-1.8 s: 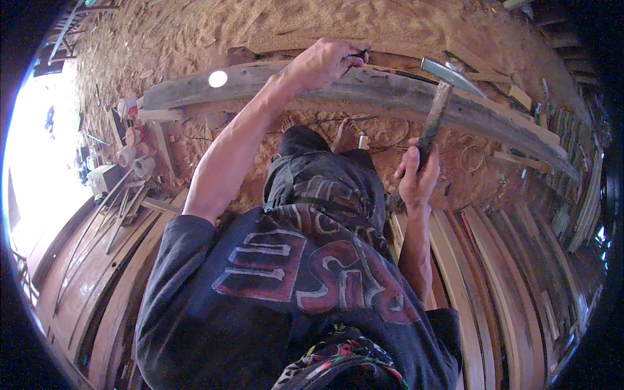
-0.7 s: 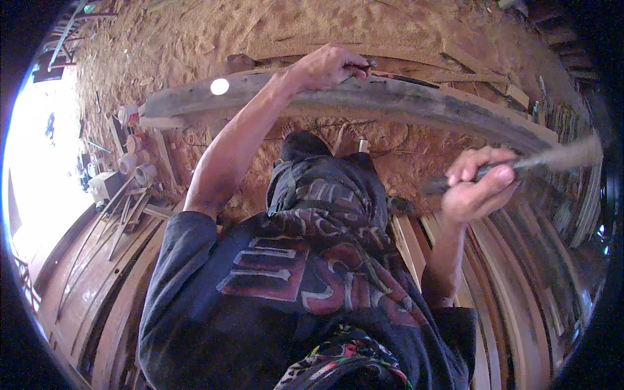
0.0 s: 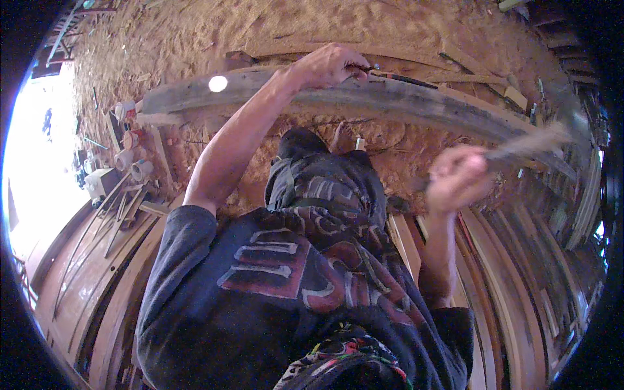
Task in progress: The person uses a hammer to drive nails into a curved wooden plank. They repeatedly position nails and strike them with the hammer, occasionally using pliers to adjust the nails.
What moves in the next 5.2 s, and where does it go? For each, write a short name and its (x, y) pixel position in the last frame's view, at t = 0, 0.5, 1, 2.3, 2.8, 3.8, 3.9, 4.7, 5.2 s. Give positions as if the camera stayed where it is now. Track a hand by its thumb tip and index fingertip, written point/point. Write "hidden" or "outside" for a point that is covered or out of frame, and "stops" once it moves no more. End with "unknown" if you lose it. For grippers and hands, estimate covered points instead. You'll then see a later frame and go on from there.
metal hammer with dark-gripped wooden handle: (512, 151) (470, 81) (465, 74) (462, 74) (461, 72) (465, 77) (457, 81) (240, 125) (231, 134)
nail-like steel punch: (365, 68) hidden hidden hidden (319, 81) hidden hidden hidden hidden
left hand: (359, 75)/(365, 72) (393, 53)/(382, 70) (400, 57)/(390, 71) (331, 96)/(330, 91) (327, 81)/(324, 75) (345, 132)/(341, 134) (337, 139)/(334, 144) (253, 110)/(255, 124) (243, 123)/(249, 139)
right hand: (452, 144)/(445, 143) (452, 86)/(458, 87) (445, 87)/(446, 93) (446, 82)/(446, 88) (445, 79)/(445, 85) (447, 86)/(449, 91) (433, 103)/(433, 107) (395, 81)/(394, 68) (395, 79)/(395, 68)

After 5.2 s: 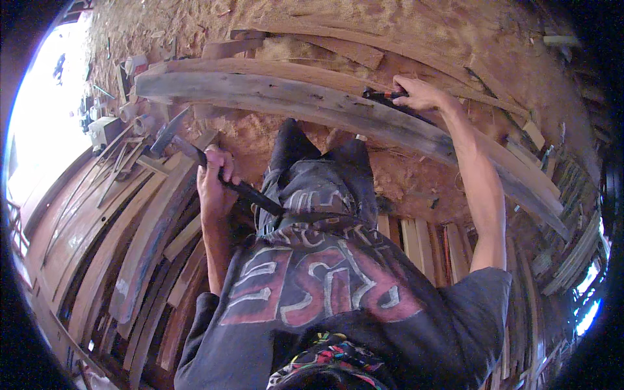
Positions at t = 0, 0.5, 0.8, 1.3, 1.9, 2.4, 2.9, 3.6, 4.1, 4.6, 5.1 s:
metal hammer with dark-gripped wooden handle: (200, 158) (167, 79) (189, 61) (199, 80) (199, 87) (197, 87) (193, 94) (183, 101) (178, 98) (180, 97) (189, 79)
black pincer pliers with orange bands: (392, 96) (411, 97) (434, 128) (395, 187) (388, 187) (392, 179) (420, 165) (426, 142) (425, 137) (416, 152) (414, 108)
left hand: (211, 149)/(216, 163) (175, 79)/(158, 83) (190, 67)/(176, 62) (194, 77)/(187, 80) (200, 79)/(185, 85) (200, 75)/(185, 85) (194, 82)/(182, 89) (184, 90)/(174, 94) (181, 89)/(172, 92) (180, 86)/(175, 89) (189, 77)/(178, 79)
right hand: (395, 104)/(399, 90) (403, 106)/(411, 95) (424, 129)/(420, 114) (392, 201)/(384, 174) (387, 185)/(374, 163) (393, 171)/(376, 150) (426, 138)/(382, 142) (433, 115)/(384, 129) (417, 109)/(379, 127) (390, 116)/(373, 132) (402, 109)/(415, 108)

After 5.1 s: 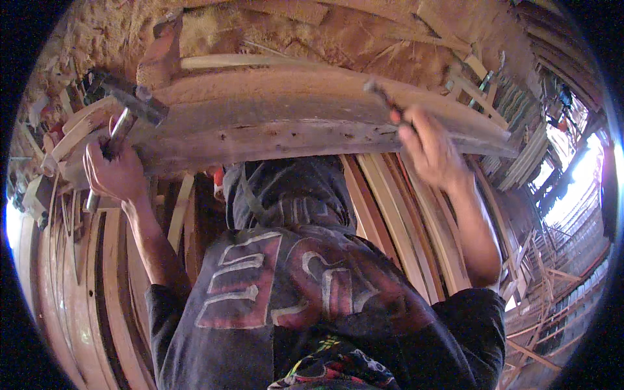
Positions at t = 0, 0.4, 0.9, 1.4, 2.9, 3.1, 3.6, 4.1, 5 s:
metal hammer with dark-gripped wooden handle: (119, 134) (134, 168) (223, 172) (300, 128) (402, 153) (372, 135) (385, 152) (490, 213) (366, 106)
black pincer pliers with orange bands: (402, 121) (375, 109) (356, 193) stops
nail-like steel punch: hidden hidden hidden hidden (278, 67) (281, 67) (285, 85) (289, 82) (290, 85)
left hand: (118, 131)/(104, 140) (148, 187)/(141, 176) (211, 187)/(233, 162) (288, 145)/(305, 142) (281, 83)/(282, 75) (280, 83)/(282, 74) (283, 94)/(286, 88) (288, 92)/(290, 84) (288, 97)/(289, 91)
right hand: (397, 134)/(402, 121) (384, 89)/(378, 81) (370, 62)/(365, 51) (305, 179)/(310, 150) (377, 194)/(388, 169) (369, 185)/(383, 153) (385, 197)/(399, 170) (395, 217)/(406, 185) (375, 154)/(387, 126)

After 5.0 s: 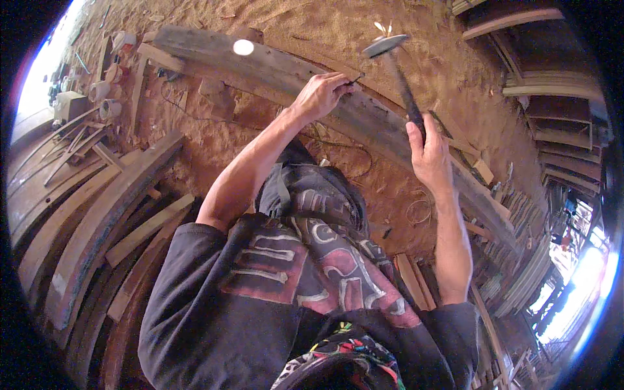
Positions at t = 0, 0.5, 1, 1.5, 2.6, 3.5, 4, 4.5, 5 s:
metal hammer with dark-gripped wooden handle: (405, 90) (427, 114) (423, 119) (425, 126) (425, 126) (201, 53) (212, 46) (229, 59) (236, 79)
black pincer pliers with orange bands: (405, 104) (405, 104) (405, 104) (405, 104) (405, 104) (387, 128) (414, 105) (548, 177) (430, 184)
nail-like steel punch: (353, 82) (353, 72) (336, 50) (343, 82) (296, 58) hidden hidden hidden hidden
left hand: (349, 91)/(350, 87) (354, 76)/(351, 75) (343, 51)/(333, 54) (345, 74)/(343, 76) (307, 59)/(299, 61) (218, 53)/(201, 50) (211, 52)/(206, 32) (223, 63)/(220, 42) (233, 74)/(228, 67)
right hand: (410, 127)/(417, 118) (410, 121)/(408, 125) (407, 129)/(402, 129) (409, 133)/(405, 133) (409, 135)/(405, 135) (389, 135)/(392, 120) (414, 110)/(406, 107) (572, 200)/(553, 174) (428, 211)/(419, 187)

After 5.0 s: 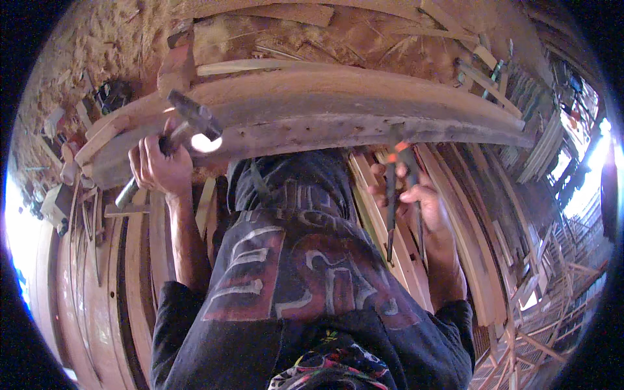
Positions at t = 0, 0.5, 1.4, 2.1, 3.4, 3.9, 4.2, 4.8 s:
metal hammer with dark-gripped wooden handle: (175, 138) (174, 148) (176, 164) (176, 167) (179, 170) (176, 153) (174, 146) (177, 136)
black pincer pliers with orange bands: (403, 185) (386, 190) (408, 169) (415, 165) (419, 172) (400, 182) (397, 185) (373, 178)
left hand: (169, 135)/(160, 137) (174, 126)/(163, 144) (168, 153)/(167, 158) (168, 157)/(166, 158) (178, 147)/(168, 164) (165, 135)/(165, 147) (166, 126)/(163, 143) (171, 122)/(166, 137)
right hand: (407, 195)/(397, 166) (394, 202)/(377, 174) (412, 155)/(388, 146) (406, 148)/(382, 141) (379, 139)/(375, 149) (374, 156)/(370, 160) (376, 159)/(363, 161) (358, 179)/(357, 172)

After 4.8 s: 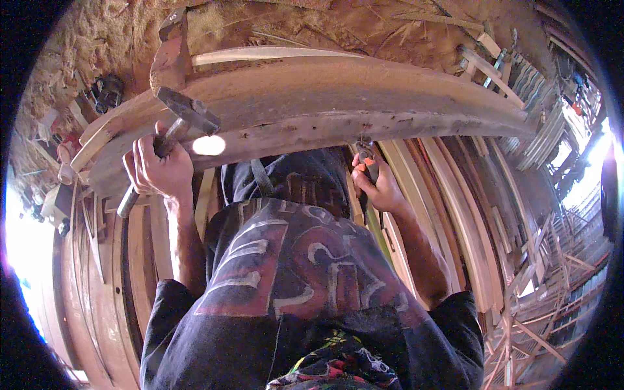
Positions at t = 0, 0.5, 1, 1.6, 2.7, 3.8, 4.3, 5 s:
metal hammer with dark-gripped wooden handle: (169, 139) (164, 128) (152, 119) (208, 189) (383, 149) (363, 115) (469, 117) (406, 97)
black pincer pliers with orange bands: (371, 172) (361, 165) (357, 156) (421, 64) (475, 147) stops
nail-like steel punch: hidden hidden hidden hidden hidden hidden (315, 138) (296, 137)
left hand: (162, 126)/(157, 141) (159, 120)/(153, 129) (147, 115)/(139, 117) (231, 177)/(224, 177) (394, 168)/(393, 158) (322, 154)/(314, 141) (322, 144)/(313, 134) (305, 143)/(294, 133)
right hand: (355, 172)/(355, 165) (350, 162)/(352, 144) (357, 131)/(334, 71) (415, 69)/(415, 48) (381, 185)/(381, 148) (387, 129)/(384, 111) (476, 137)/(476, 127) (421, 120)/(419, 104)

